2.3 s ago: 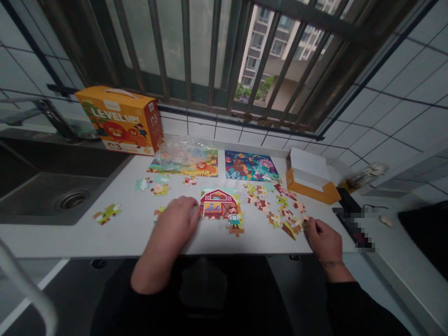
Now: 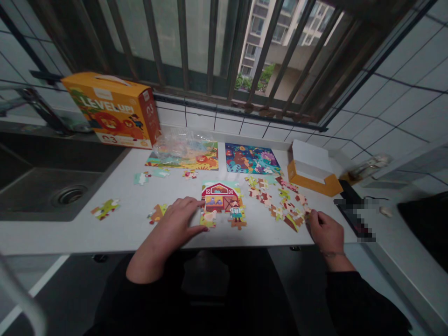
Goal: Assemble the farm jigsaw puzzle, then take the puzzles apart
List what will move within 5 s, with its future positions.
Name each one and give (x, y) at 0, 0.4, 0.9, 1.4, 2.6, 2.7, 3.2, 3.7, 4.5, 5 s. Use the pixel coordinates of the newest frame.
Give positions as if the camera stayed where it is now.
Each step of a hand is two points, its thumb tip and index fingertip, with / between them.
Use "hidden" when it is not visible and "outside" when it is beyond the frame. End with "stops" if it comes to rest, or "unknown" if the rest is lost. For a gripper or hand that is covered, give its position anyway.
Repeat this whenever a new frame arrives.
yellow-green fence puzzle piece: (106, 209) (106, 209) (106, 209) (106, 209) (118, 210) (119, 210) (144, 194) stops
brown and green puzzle piece: (158, 214) (158, 214) (158, 214) (158, 214) (158, 214) (158, 214) (163, 214) (163, 218) (221, 211) (229, 220)
left hand: (207, 224)/(208, 207) (207, 228)/(211, 211) (207, 229)/(213, 214) (207, 230)/(212, 217) (126, 211)/(113, 206) (128, 210)/(114, 206) (169, 218)/(163, 208) (169, 224)/(158, 217) (220, 212)/(207, 206) (221, 218)/(218, 209)
right hand: (311, 213)/(314, 225) (312, 212)/(313, 224) (312, 213)/(313, 224) (312, 213)/(314, 225) (312, 214)/(314, 225) (312, 214)/(314, 225) (312, 213)/(315, 225) (312, 213)/(314, 225) (277, 228)/(276, 227) (228, 232)/(226, 221)

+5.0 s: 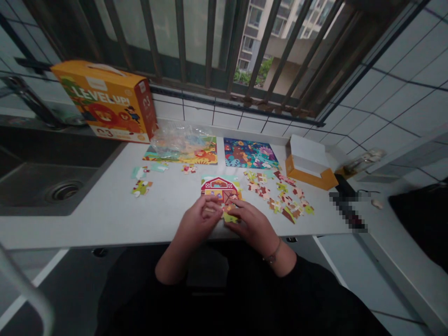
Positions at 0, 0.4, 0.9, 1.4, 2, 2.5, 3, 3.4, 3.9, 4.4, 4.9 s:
yellow-green fence puzzle piece: (142, 188) (142, 188) (142, 188) (142, 188) (142, 188) (152, 185) (167, 190) (172, 189) (178, 190) (182, 187) (176, 185)
left hand: (221, 211)/(218, 202) (205, 212)/(206, 211) (209, 215)/(210, 216) (210, 215)/(210, 216) (207, 210)/(206, 214) (153, 196)/(149, 193) (170, 199)/(166, 200) (169, 197)/(166, 193) (172, 197)/(172, 192) (179, 193)/(178, 194) (184, 196)/(183, 192)
right hand: (227, 224)/(226, 213) (219, 223)/(221, 214) (217, 221)/(218, 213) (237, 208)/(235, 214) (269, 210)/(273, 223) (269, 210)/(273, 223) (269, 210)/(273, 222) (269, 209)/(272, 222) (269, 209)/(273, 223) (268, 209)/(272, 222) (274, 202)/(275, 210)

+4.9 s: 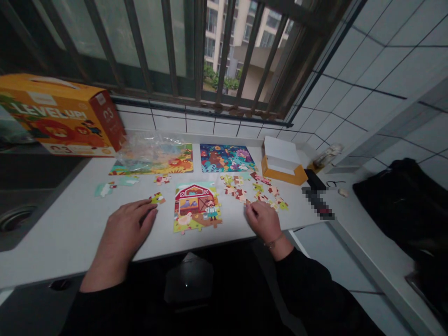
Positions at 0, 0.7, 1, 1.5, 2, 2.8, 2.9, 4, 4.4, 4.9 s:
pink pig corner puzzle piece: (256, 176) (256, 175) (240, 183) (183, 242) (185, 239) (184, 235) stops
pink pig edge puzzle piece: (267, 181) (267, 181) (267, 181) (267, 181) (267, 181) (266, 182) (265, 183) (194, 232) stops
left hand: (155, 210)/(155, 206) (167, 221)/(171, 214) (178, 225)/(186, 222) (175, 226)/(185, 223) (180, 232)/(185, 228) (186, 241)/(189, 223) (186, 240)/(188, 223) (186, 238)/(188, 221) (185, 238)/(192, 226) (189, 239)/(193, 225)
right hand: (249, 204)/(251, 212) (256, 179)/(256, 174) (242, 189)/(240, 183) (193, 251)/(183, 245) (193, 248)/(180, 245) (265, 184)/(267, 184) (265, 184)/(267, 184) (202, 238)/(196, 233) stops

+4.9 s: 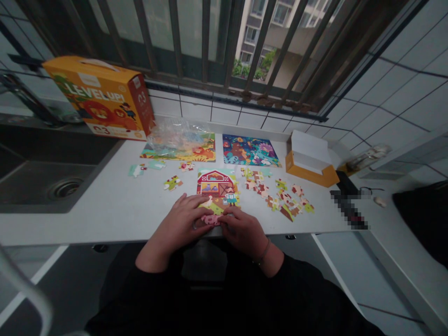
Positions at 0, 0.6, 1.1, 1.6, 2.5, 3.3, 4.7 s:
left hand: (210, 225)/(214, 213) (222, 221)/(230, 210) (222, 222)/(228, 212) (220, 223)/(226, 220) (215, 220)/(217, 202) (210, 213)/(215, 204) (214, 216)/(215, 205)
right hand: (224, 225)/(219, 222) (228, 233)/(231, 238) (228, 233)/(230, 238) (228, 235)/(231, 240) stops

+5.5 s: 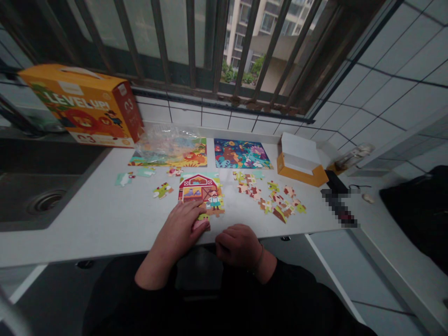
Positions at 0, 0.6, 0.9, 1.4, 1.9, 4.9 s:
right hand: (218, 244)/(220, 247) (218, 244)/(221, 246) (218, 244)/(221, 247) (218, 244)/(221, 247) (219, 244)/(221, 247) (229, 243)/(230, 248)

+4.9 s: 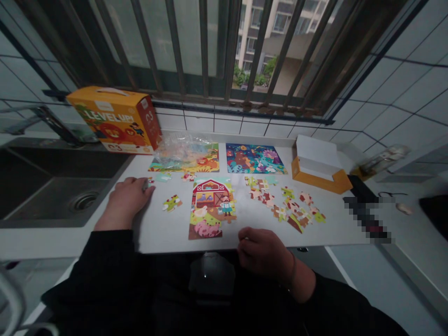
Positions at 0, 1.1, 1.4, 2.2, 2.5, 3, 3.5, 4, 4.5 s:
yellow-green fence puzzle piece: (172, 203) (172, 203) (172, 203) (178, 203) (176, 201) (161, 200) (164, 204) (183, 200) (192, 193)
right hand: (240, 250)/(242, 255) (240, 243)/(243, 249) (240, 244)/(243, 249) (239, 243)/(243, 249) (243, 236)/(245, 242) (251, 220)/(253, 231) (249, 221)/(253, 233) (245, 228)/(248, 236) (253, 231)/(258, 235)

